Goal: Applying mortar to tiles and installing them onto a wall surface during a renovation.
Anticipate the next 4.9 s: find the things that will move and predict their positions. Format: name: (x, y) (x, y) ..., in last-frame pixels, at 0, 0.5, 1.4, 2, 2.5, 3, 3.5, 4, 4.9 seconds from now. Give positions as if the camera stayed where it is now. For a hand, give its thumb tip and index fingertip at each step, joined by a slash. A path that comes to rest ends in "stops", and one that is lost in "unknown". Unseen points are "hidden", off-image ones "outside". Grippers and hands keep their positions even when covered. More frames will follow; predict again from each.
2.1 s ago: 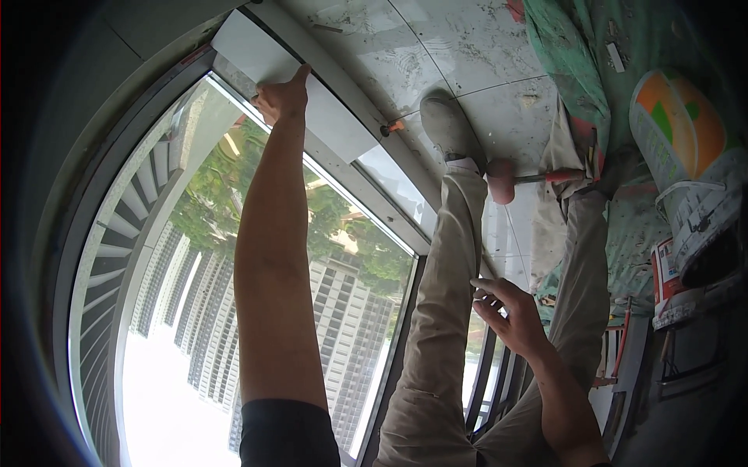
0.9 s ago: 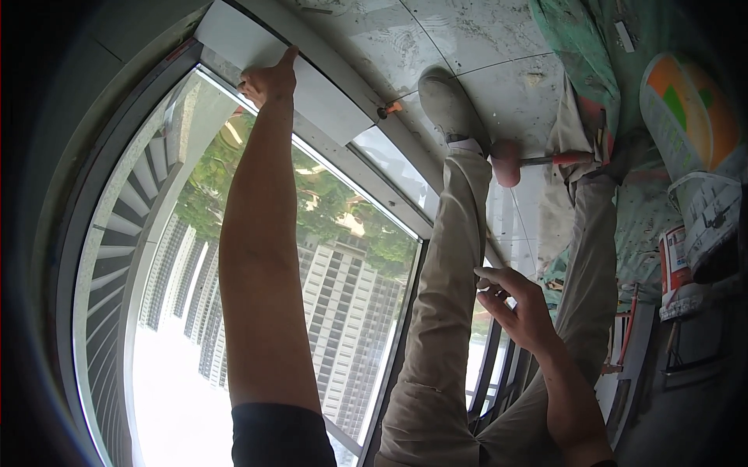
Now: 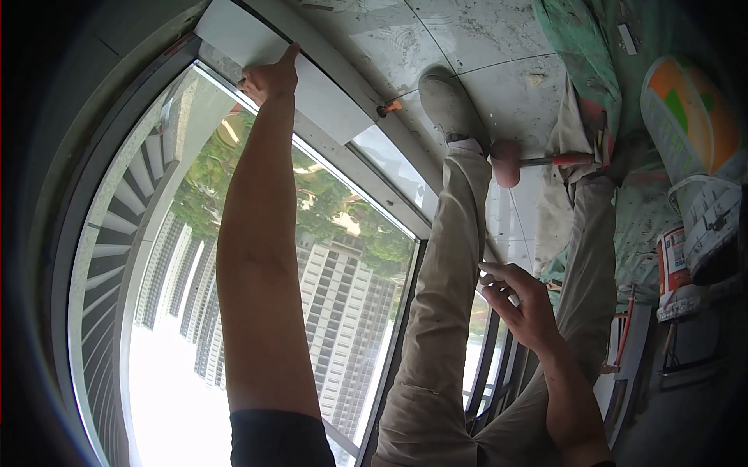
long white tile strip: (284, 70) (283, 69) (265, 53) (322, 130) (515, 285) (534, 344) outside (639, 419) (669, 385)
left hand: (298, 47)/(248, 74) (301, 50)/(255, 72) (307, 51)/(255, 71) (340, 140)/(307, 111) (482, 379)/(504, 243) (478, 400)/(485, 312) outside (624, 426)/(646, 406) (657, 397)/(671, 380)
right hand: (488, 291)/(485, 266) (487, 289)/(484, 265) (244, 16)/outside (506, 204)/(510, 189) (595, 318)/(603, 295) (548, 395)/(545, 385) (535, 375)/(525, 365) (546, 390)/(545, 381) (575, 387)/(574, 382)

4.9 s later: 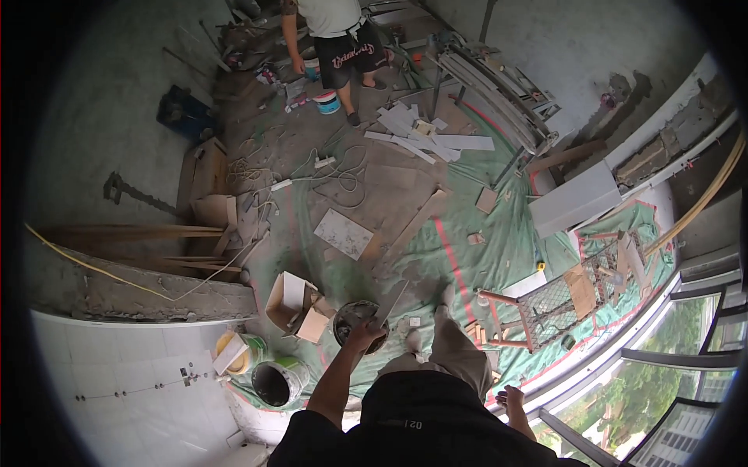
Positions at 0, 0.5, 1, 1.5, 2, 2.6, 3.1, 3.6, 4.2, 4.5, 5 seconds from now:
long white tile strip: (383, 313) (366, 321) (369, 273) (281, 186) (280, 159) (223, 129) (245, 78) (282, 48) (315, 50) stops
left hand: (385, 332)/(375, 320) (376, 312)/(370, 318) (381, 267)/(375, 274) (289, 182)/(278, 189) (293, 153)/(285, 165) (227, 124)/(224, 134) (251, 73)/(249, 78) (283, 51)/(281, 48) (315, 54)/(314, 47) stops
right hand: (507, 385)/(503, 386) (513, 247)/(515, 253) (451, 154)/(455, 158) (404, 118)/(407, 123) (346, 90)/(348, 93) (299, 67)/(302, 70) (314, 52)/(315, 57) (347, 42)/(349, 46) (368, 61)/(373, 63) (371, 52)/(375, 57) (362, 61)/(363, 62)

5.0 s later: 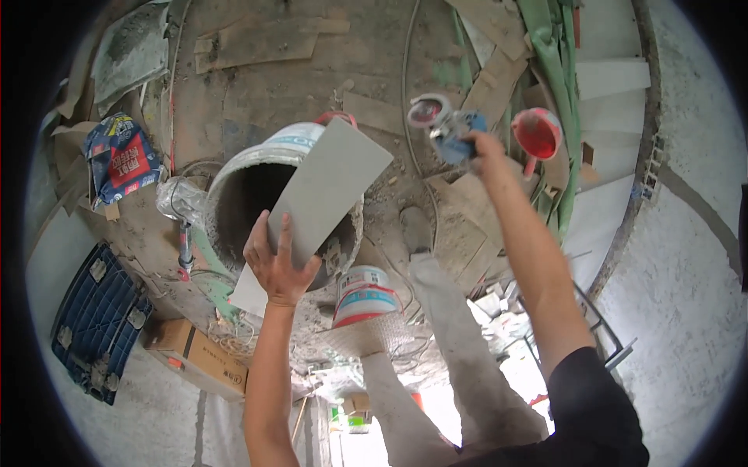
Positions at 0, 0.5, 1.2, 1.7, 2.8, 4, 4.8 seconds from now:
long white tile strip: (306, 210) (299, 220) (298, 221) (297, 223) hidden (307, 211) (299, 213)
blue handheld electric tile cutter: (450, 131) (485, 152) (445, 142) (438, 141) (438, 142) (455, 142) (467, 119)
right hand: (463, 132)/(466, 137) (556, 137)/(523, 143) (485, 130)/(478, 156) (474, 124)/(470, 156) (475, 122)/(470, 151) (501, 118)/(481, 134) (501, 121)/(497, 123)

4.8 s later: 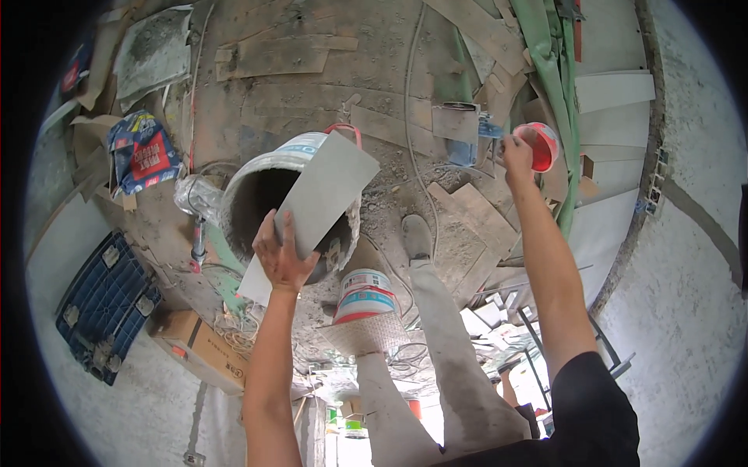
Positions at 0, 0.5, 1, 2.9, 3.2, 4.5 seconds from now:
long white tile strip: (304, 212) (329, 310) (338, 424) (454, 460) (453, 466) (467, 457)
left hand: (317, 244)/(288, 211) (349, 336)/(313, 315) (351, 437)/(317, 427) (457, 464)/outside outside (466, 461)/(466, 460)
right hand: (498, 134)/(495, 136) (393, 240)/(382, 230) (353, 439)/(371, 435) (387, 446)/(387, 444) (380, 465)/(380, 463) (419, 455)/(419, 453)

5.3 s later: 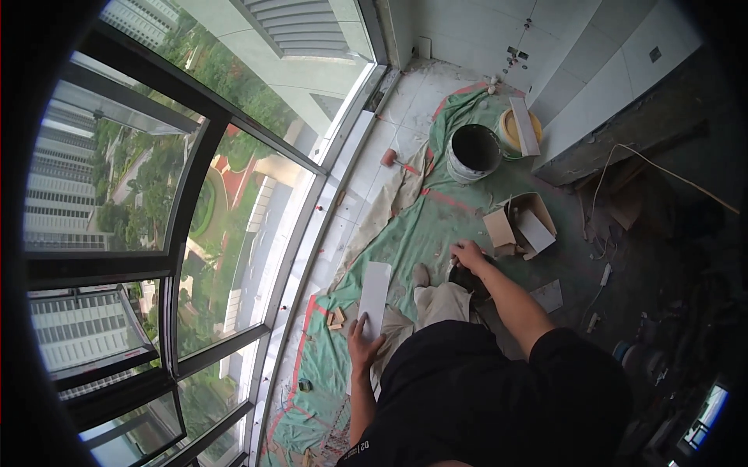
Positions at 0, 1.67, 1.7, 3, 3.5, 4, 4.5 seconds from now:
long white tile strip: (372, 313) (480, 153) stops
wooden-handled trowel: (465, 301) (465, 301) (465, 301) (466, 298) (460, 295) (480, 296) (462, 296)
rectangular mortar-covered plastering float: hidden (507, 219) (507, 219) (507, 219) (510, 218) (497, 199) (448, 194)
left hand: (384, 336)/(364, 313) (471, 156)/(493, 156) (472, 157)/(493, 157) (420, 159)/(422, 160) (510, 210)/(515, 211) (502, 196)/(503, 195) (452, 189)/(451, 197)
right hand: (452, 249)/(452, 253) (393, 237)/(388, 237) (386, 234)/(380, 234) (460, 299)/(464, 305) (456, 298)/(461, 300) (472, 301)/(473, 306) (460, 300)/(461, 305)

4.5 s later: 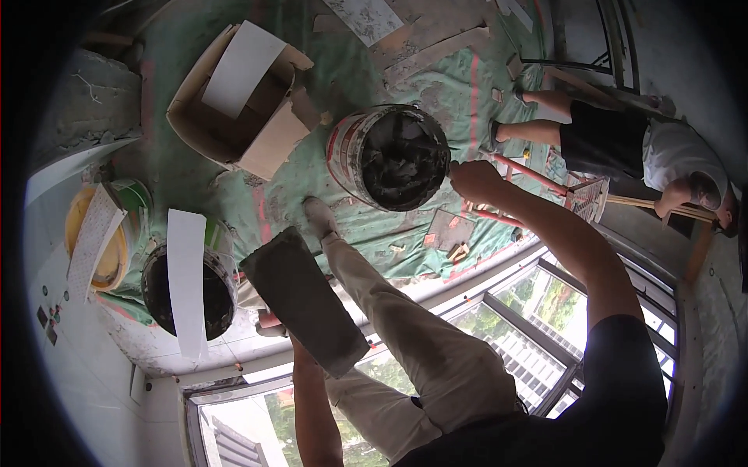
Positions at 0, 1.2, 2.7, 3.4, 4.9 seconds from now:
wooden-handled trowel: (437, 170) (399, 176) (395, 204) (412, 222) outside
rectangular mortar-covered plastering float: (304, 301) (313, 258) (301, 264) (346, 297) (237, 399)
left hand: (300, 311)/(306, 294) (304, 258)/(317, 249) (280, 257)/(288, 244) (340, 314)/(335, 291) (244, 409)/(238, 399)
right hand: (452, 178)/(456, 171) (387, 186)/(398, 197) (395, 230)/(401, 224) (425, 218)/(429, 237) outside

